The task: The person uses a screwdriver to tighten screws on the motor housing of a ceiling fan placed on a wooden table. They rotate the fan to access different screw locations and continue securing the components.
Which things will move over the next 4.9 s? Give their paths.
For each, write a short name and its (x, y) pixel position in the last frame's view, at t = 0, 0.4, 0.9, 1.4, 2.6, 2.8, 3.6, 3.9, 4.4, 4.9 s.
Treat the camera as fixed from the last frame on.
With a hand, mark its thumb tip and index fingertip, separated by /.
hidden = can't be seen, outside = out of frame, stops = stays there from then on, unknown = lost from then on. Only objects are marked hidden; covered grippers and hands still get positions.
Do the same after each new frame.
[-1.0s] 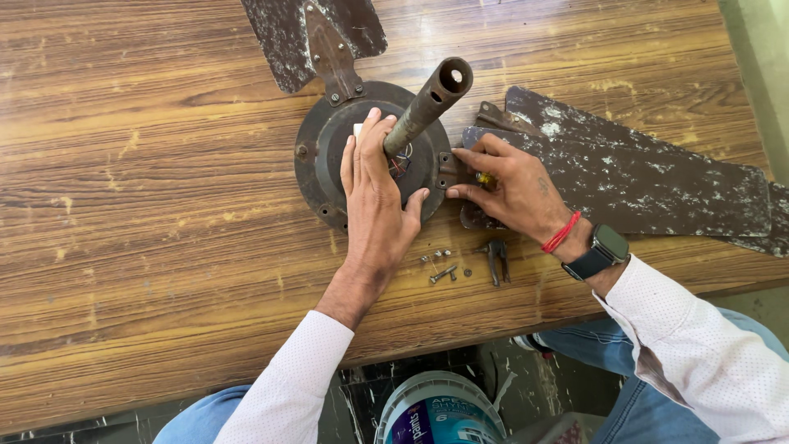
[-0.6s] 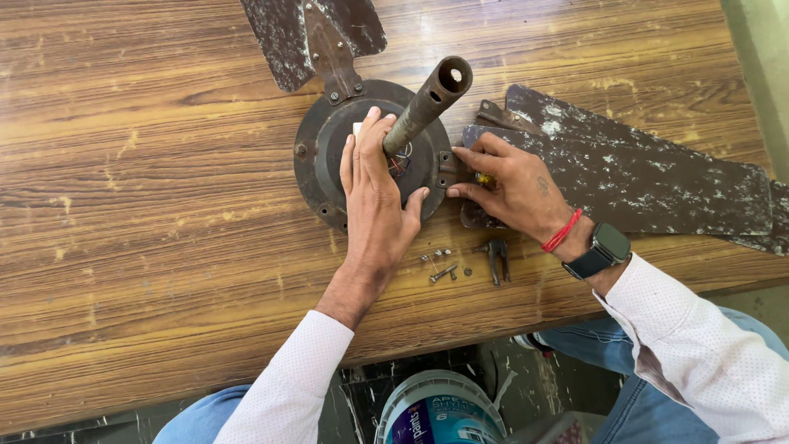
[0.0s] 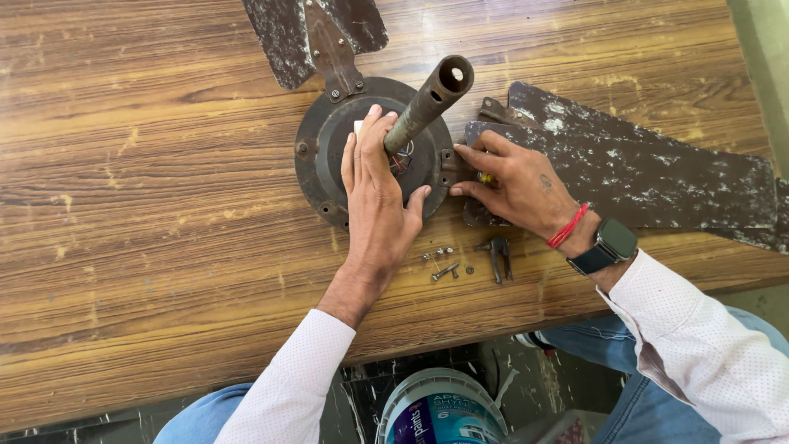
worn brown fan blade: (619, 180) (618, 180) (619, 180) (620, 180) (609, 159) (612, 175) (614, 178) (612, 176) stops

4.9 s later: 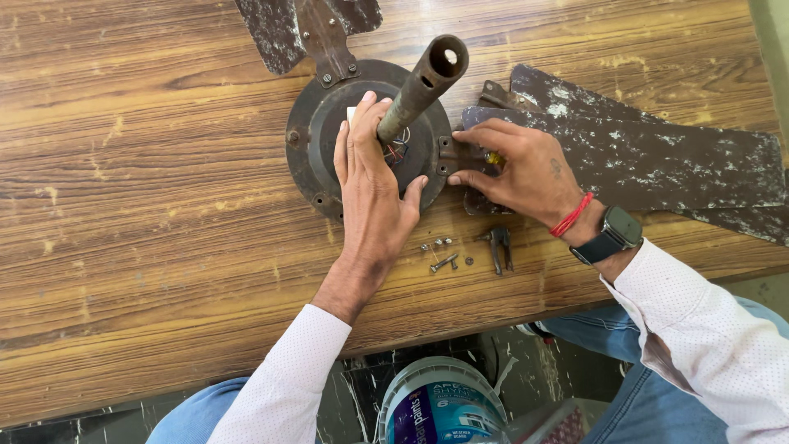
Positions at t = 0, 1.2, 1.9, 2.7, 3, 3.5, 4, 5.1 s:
yellow-handled screwdriver: (493, 158) (492, 161) (494, 161) (493, 163) (492, 201) (489, 204) (486, 207) (493, 157)
small metal screw: (448, 241) (448, 241) (448, 241) (448, 241) (448, 241) (449, 240) hidden (447, 142)
right hand: (452, 184)/(455, 138) (454, 184)/(457, 139) (454, 185)/(458, 140) (454, 187)/(459, 136) (457, 214)/(459, 205) (458, 252)/(453, 236) (464, 216)/(461, 204) (458, 152)/(456, 137)

